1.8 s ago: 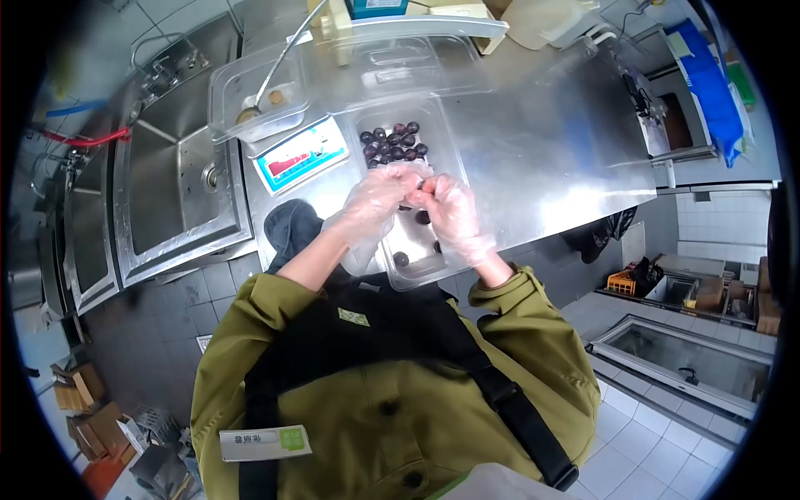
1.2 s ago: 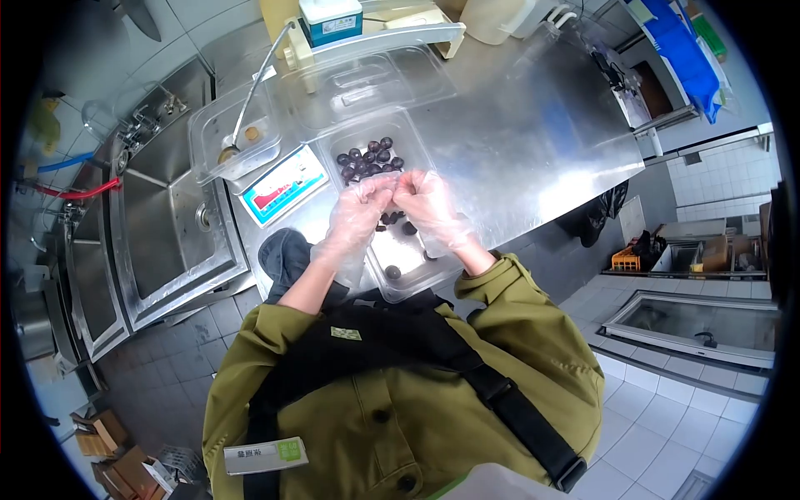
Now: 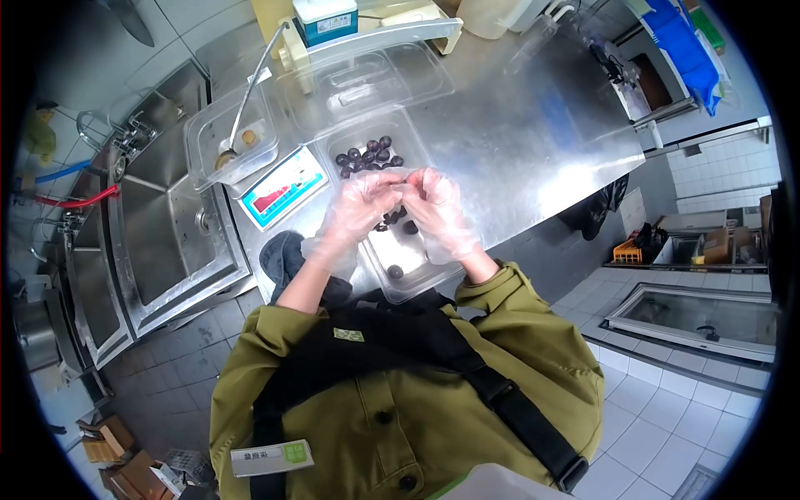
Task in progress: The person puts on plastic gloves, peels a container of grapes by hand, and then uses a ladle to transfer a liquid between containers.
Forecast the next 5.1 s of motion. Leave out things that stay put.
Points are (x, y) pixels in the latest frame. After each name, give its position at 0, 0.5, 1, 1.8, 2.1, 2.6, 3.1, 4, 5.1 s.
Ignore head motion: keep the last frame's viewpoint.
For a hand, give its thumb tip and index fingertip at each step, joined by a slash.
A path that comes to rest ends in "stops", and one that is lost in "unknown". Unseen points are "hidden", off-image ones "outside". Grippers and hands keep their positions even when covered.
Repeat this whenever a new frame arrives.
grape: (400, 185) (387, 193) (391, 195) (380, 201) (380, 198) (380, 192) (380, 186) (392, 191) hidden
left hand: (397, 190)/(403, 180) (376, 185)/(382, 173) (383, 194)/(391, 184) (367, 202)/(370, 184) (389, 208)/(394, 204) (384, 197)/(389, 190) (379, 188)/(384, 175) (388, 183)/(388, 180) (388, 181)/(403, 174)
right hand: (408, 189)/(412, 190) (403, 189)/(407, 185) (412, 189)/(404, 186) (382, 209)/(384, 203) (392, 220)/(395, 208) (391, 195)/(396, 193) (393, 190)/(393, 188) (401, 195)/(398, 188) (394, 193)/(397, 193)

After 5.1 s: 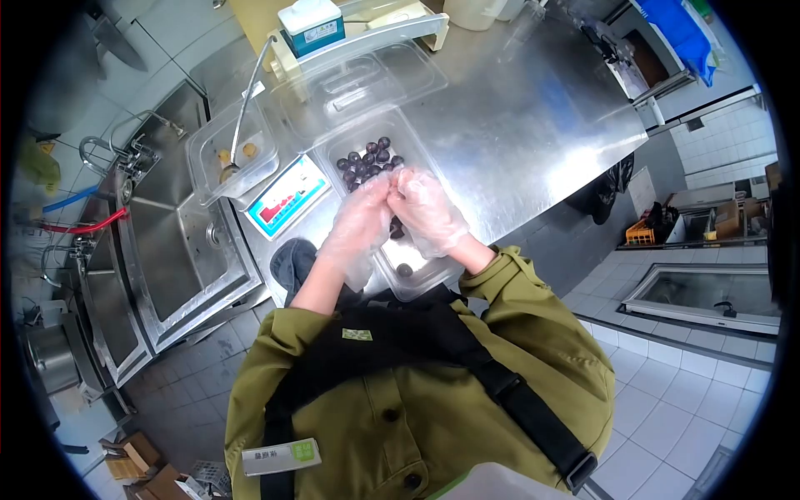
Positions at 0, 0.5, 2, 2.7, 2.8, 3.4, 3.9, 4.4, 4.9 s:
left hand: (386, 181)/(401, 172) (212, 134)/(206, 117) (389, 182)/(390, 178) (377, 182)/(384, 176) (381, 175)/(384, 172) (389, 179)/(392, 177) (374, 181)/(378, 170) (388, 183)/(391, 177) (373, 180)/(383, 178)
right hand: (394, 191)/(397, 191) (366, 169)/(364, 168) (394, 183)/(391, 183) (396, 189)/(402, 187) (402, 182)/(398, 180) (397, 183)/(401, 184) (408, 175)/(403, 172) (395, 183)/(392, 184) (401, 193)/(398, 191)

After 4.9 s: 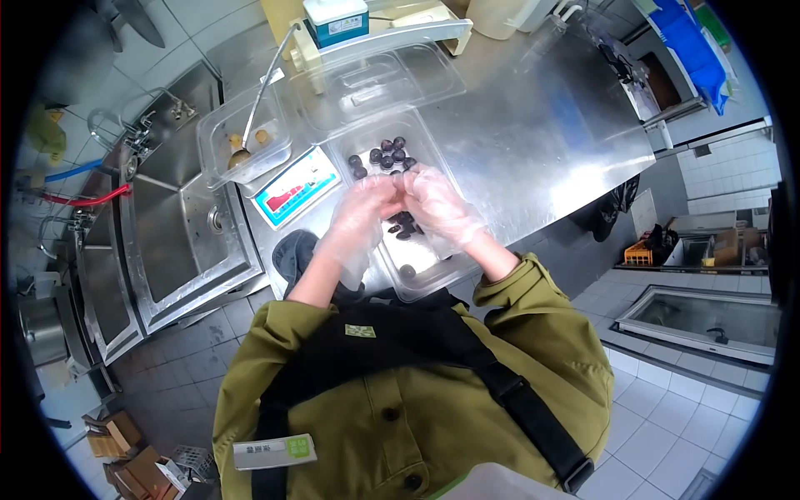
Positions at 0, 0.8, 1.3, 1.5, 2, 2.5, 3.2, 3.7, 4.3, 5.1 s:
grape: hidden hidden hidden (394, 172) (395, 177) (403, 187) (403, 183) (401, 178) (386, 186) (352, 178)
left hand: (388, 179)/(398, 177) (375, 161)/(386, 156) (403, 177)/(399, 152) (392, 179)/(397, 155) (392, 182)/(396, 165) (399, 187)/(407, 174) (409, 187)/(411, 178) (398, 187)/(398, 170) (387, 186)/(388, 161) (353, 181)/(357, 151)
right hand: (413, 194)/(410, 191) (376, 169)/(371, 161) (405, 179)/(405, 176) (402, 174)/(406, 171) (406, 177)/(397, 173) (425, 180)/(423, 184) (420, 185)/(418, 187) (408, 187)/(411, 183) (434, 183)/(429, 186) (420, 194)/(420, 195)

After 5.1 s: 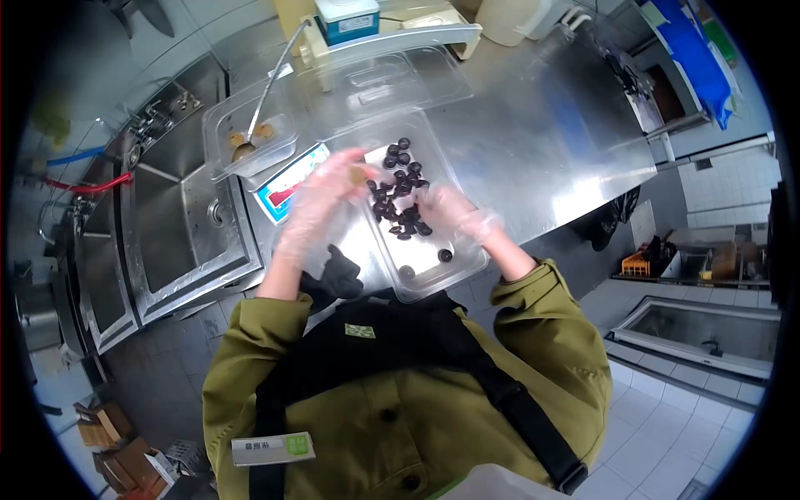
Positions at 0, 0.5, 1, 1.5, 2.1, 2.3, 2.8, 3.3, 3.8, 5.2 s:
left hand: (359, 179)/(364, 149) (285, 135)/(289, 127) (400, 182)/(405, 179) (387, 181)/(398, 172) (399, 174)/(407, 172) (412, 183)/(412, 169) (395, 175)/(399, 162) (410, 181)/(410, 176) (390, 177)/(399, 165) (358, 163)/(363, 160)
right hand: (423, 195)/(424, 196) (365, 168)/(375, 167) (407, 186)/(405, 185) (416, 183)/(418, 182) (412, 182)/(415, 188) (421, 178)/(421, 186) (417, 183)/(411, 185) (419, 179)/(414, 183) (410, 179)/(403, 176) (377, 165)/(374, 163)

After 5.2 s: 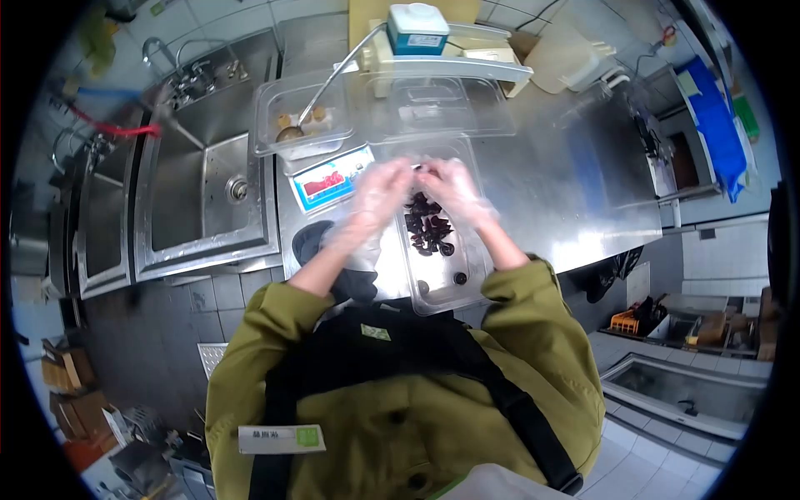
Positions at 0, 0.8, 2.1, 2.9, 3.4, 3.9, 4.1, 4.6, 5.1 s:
long clear plastic tub of dark grapes: (432, 222) (432, 222) (432, 222) (432, 222) (432, 222) (432, 222) (432, 222) (439, 221) (540, 208)
square clear plastic tub with label: (304, 114) (304, 114) (304, 114) (304, 114) (304, 114) (304, 114) (304, 114) (303, 114) (299, 150)
steel ladle: (328, 82) (328, 82) (328, 82) (328, 82) (328, 82) (328, 82) (328, 82) (328, 82) (313, 110)
left hand: (410, 174)/(412, 172) (437, 191)/(434, 185) (440, 203)/(442, 192) (432, 197)/(436, 184) (434, 197)/(446, 188) (290, 98)/(294, 92) (259, 73)/(263, 63) (277, 120)/(269, 128) (254, 167)/(241, 176)
right hand: (424, 180)/(421, 177) (452, 196)/(453, 195) (456, 199)/(455, 196) (445, 205)/(449, 199) (477, 201)/(473, 199) (453, 194)/(442, 188) (412, 163)/(425, 169) (394, 211)/(406, 217) (519, 198)/(525, 205)

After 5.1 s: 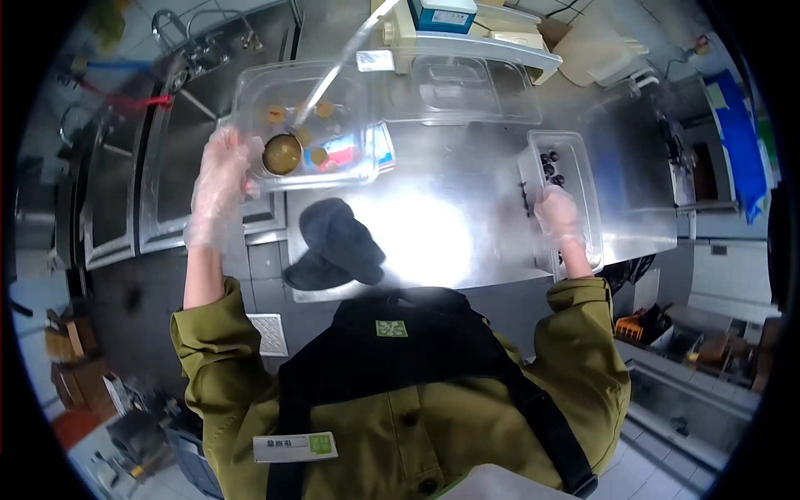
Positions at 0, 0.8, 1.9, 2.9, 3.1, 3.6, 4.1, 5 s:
long clear plastic tub of dark grapes: (560, 204) (580, 183) stops
square clear plastic tub with label: (308, 124) (482, 205) (489, 206) (490, 195) (483, 182) (483, 189) stops
steel ladle: (325, 81) (514, 175) (530, 229) (482, 76) stops
left hand: (258, 140)/(244, 150) (485, 205)/(478, 200) (455, 190)/(465, 180) (443, 177)/(453, 167) (451, 183)/(464, 173) (449, 178)/(463, 170) (455, 180)/(468, 172) (455, 181)/(469, 174)
right hand: (540, 191)/(545, 198) (494, 235)/(494, 236) (544, 250)/(534, 232) (470, 203)/(467, 191) (450, 206)/(441, 194) (459, 194)/(457, 195) (447, 220)/(440, 219) (465, 227)/(464, 223)

